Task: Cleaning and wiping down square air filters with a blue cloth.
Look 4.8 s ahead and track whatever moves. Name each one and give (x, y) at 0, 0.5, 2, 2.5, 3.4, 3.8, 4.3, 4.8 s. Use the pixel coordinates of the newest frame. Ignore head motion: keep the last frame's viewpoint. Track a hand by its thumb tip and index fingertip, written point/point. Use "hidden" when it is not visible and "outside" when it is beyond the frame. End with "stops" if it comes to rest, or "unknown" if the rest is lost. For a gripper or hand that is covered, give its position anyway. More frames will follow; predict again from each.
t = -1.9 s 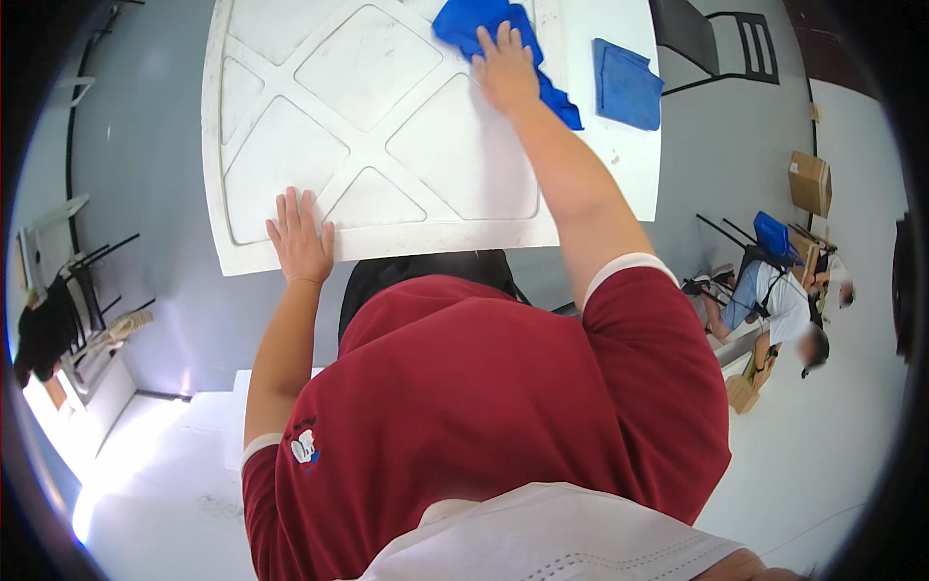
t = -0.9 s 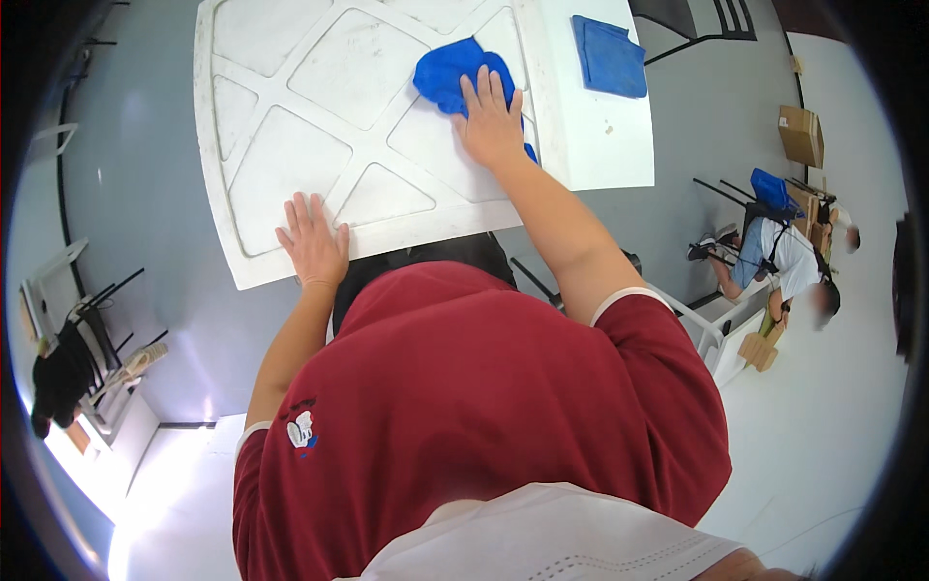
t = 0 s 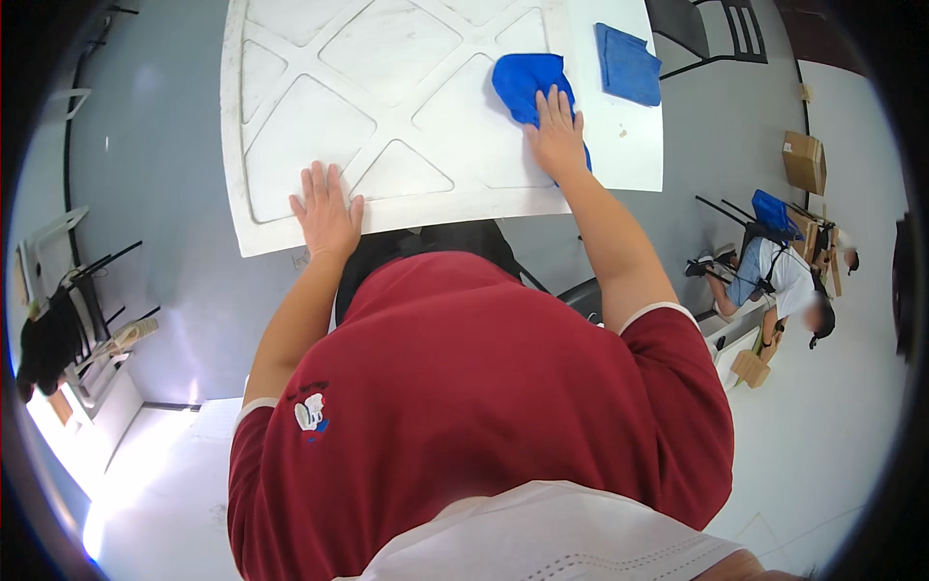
bright blue wiping cloth: (536, 92) (431, 133) (426, 164) (377, 188) (394, 149) (367, 162) (290, 186) (324, 181)
left hand: (353, 198)/(331, 168) (358, 195)/(333, 164) (249, 223)/(230, 203) (254, 234)/(237, 211) (447, 200)/(453, 158) (385, 195)/(370, 163) (301, 220)/(289, 211) (333, 214)/(325, 189)
right hand: (530, 126)/(541, 94) (418, 170)/(414, 136) (420, 211)/(421, 176) (362, 226)/(358, 194) (484, 155)/(477, 132) (554, 181)/(554, 157) unknown

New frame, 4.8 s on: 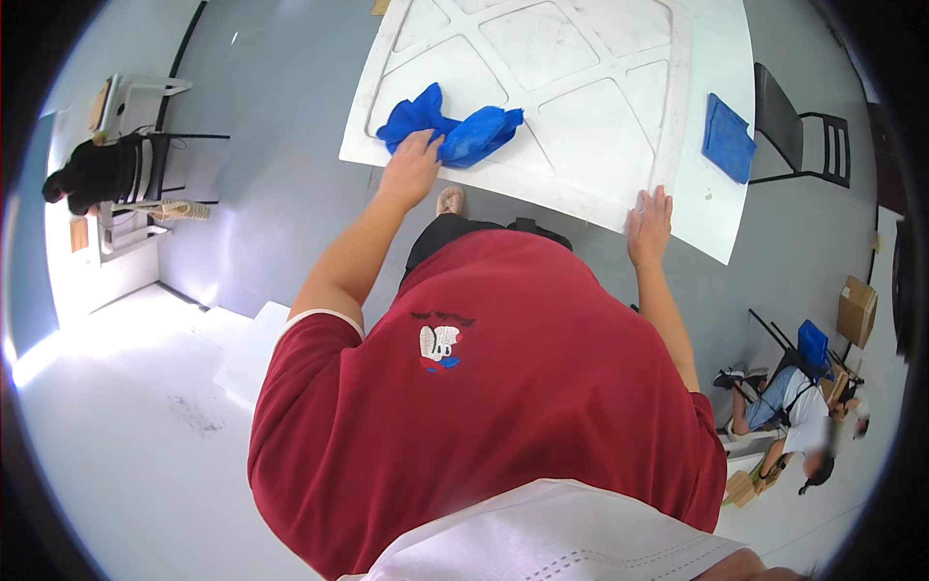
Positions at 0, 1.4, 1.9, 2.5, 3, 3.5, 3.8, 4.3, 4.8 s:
bright blue wiping cloth: (443, 129) (401, 19) outside (430, 73) (413, 1) (400, 4) (378, 59) (394, 131) (593, 199)
left hand: (437, 161)/(441, 137) (429, 59)/(431, 25) (443, 16)/outside (452, 132)/(464, 99) (441, 23)/(445, 1) (416, 21)/outside (387, 88)/(382, 60) (400, 169)/(416, 147) (587, 246)/(617, 218)

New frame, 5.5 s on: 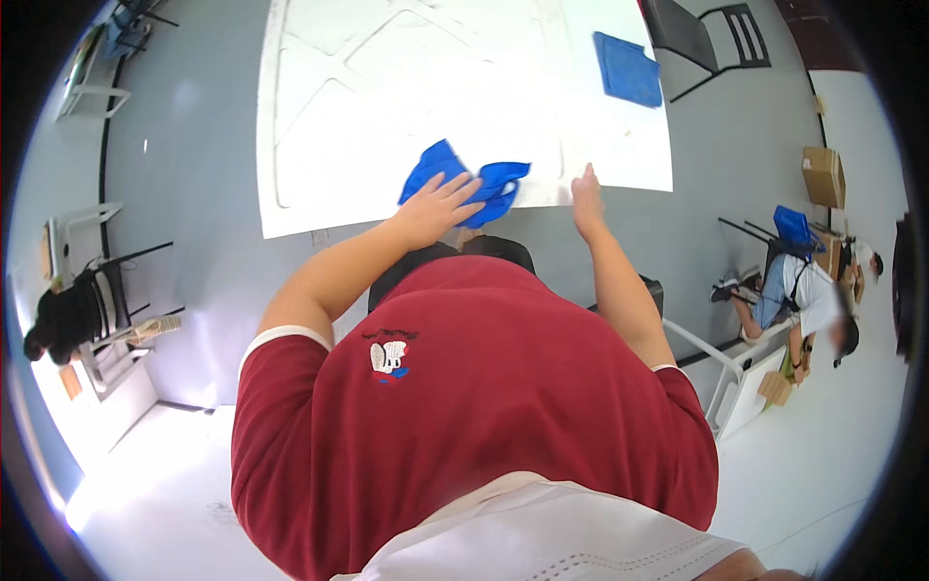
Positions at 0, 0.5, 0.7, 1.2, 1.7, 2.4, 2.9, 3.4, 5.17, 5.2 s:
bright blue wiping cloth: (464, 182) (291, 198) (263, 173) (221, 154) (212, 179) (273, 81) (289, 21) outside (445, 128) (456, 133)
left hand: (450, 218)/(482, 203) (283, 240)/(291, 214) (261, 202)/(260, 182) (183, 151)/(207, 126) (198, 178)/(195, 166) (310, 112)/(299, 79) (303, 43)/(297, 23) (302, 9)/outside (435, 161)/(456, 138) (452, 177)/(477, 154)
right hand: (572, 177)/(587, 163) (574, 176)/(597, 164) (564, 171)/(591, 158) (522, 181)/(543, 160) (518, 182)/(543, 160) (517, 186)/(543, 163) (520, 198)/(544, 173) (514, 204)/(538, 178) (505, 185)/(535, 162) (505, 185)/(535, 162)

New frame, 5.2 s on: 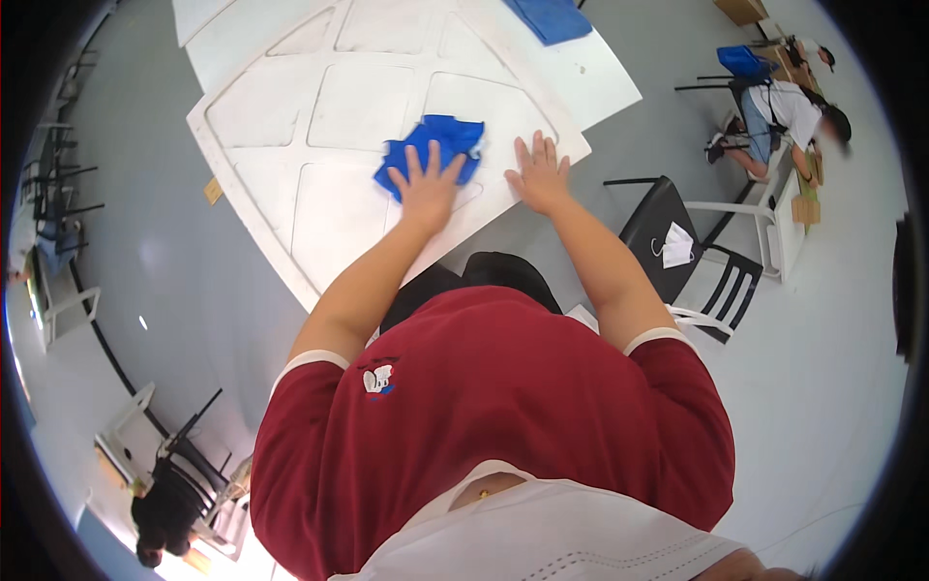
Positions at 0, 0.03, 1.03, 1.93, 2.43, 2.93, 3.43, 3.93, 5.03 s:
bright blue wiping cloth: (431, 153) (443, 153) (503, 58) (492, 49) (482, 148) (243, 299) (260, 242) (455, 115) (555, 109)
left hand: (440, 187)/(446, 156) (463, 191)/(473, 160) (528, 74)/(527, 55) (505, 67)/(511, 52) (487, 178)/(501, 161) (267, 311)/(254, 304) (289, 255)/(271, 240) (484, 151)/(489, 116) (277, 278)/(274, 274)
right hand: (510, 173)/(523, 139) (510, 173)/(523, 139) (553, 140)/(557, 104) (543, 143)/(553, 104) (551, 131)/(557, 99) (551, 125)/(555, 97) (550, 127)/(554, 98) (540, 117)/(550, 85) (528, 127)/(527, 104)

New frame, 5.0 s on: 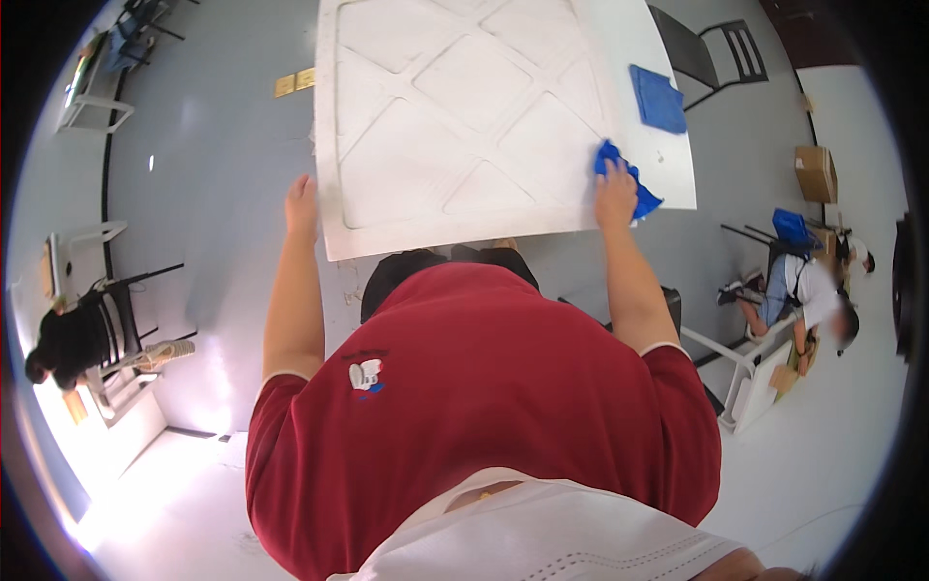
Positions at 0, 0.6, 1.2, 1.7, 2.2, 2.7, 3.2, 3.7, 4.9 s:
bright blue wiping cloth: (624, 177) (625, 172) (633, 175) (620, 163) (560, 74) (553, 46) (615, 52) (601, 225) (658, 162)
white square lattice filter panel: (473, 78) (472, 83) (474, 76) (447, 93) (390, 138) (410, 144) (434, 137) (445, 120) (499, 98)
left hand: (310, 180)/(307, 177) (336, 148)/(319, 147) (330, 145)/(317, 148) (290, 175)/(289, 181) (337, 305)/(338, 306) (403, 310)/(406, 310) (426, 302)/(429, 292) (449, 284)/(451, 269) (558, 248)/(556, 243)
right hand: (594, 180)/(604, 161) (607, 169)/(635, 156) (622, 157)/(648, 155) (618, 134)/(625, 154) (546, 53)/(558, 63) (536, 30)/(547, 35) (620, 36)/(617, 44) (598, 197)/(587, 207) (678, 149)/(670, 139)

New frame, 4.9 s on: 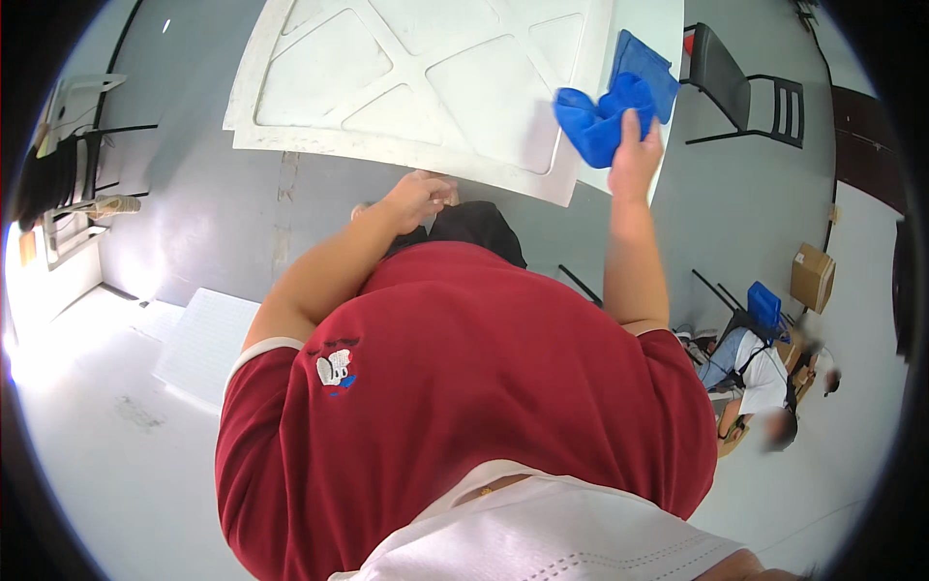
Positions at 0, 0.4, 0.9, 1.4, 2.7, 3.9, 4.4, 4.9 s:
bright blue wiping cloth: (601, 122) (534, 143) (323, 129) (315, 101) (424, 110) (175, 145) (264, 87) (286, 25)
left hand: (447, 184)/(452, 180) (312, 194)/(322, 182) (236, 194)/(245, 185) (236, 170)/(246, 157) (300, 135)/(308, 122) (176, 153)/(177, 136) (292, 116)/(300, 87) (310, 37)/(318, 14)
right hand: (630, 113)/(628, 103) (519, 161)/(538, 137) (318, 154)/(317, 126) (329, 129)/(316, 99) (427, 145)/(415, 123) unknown

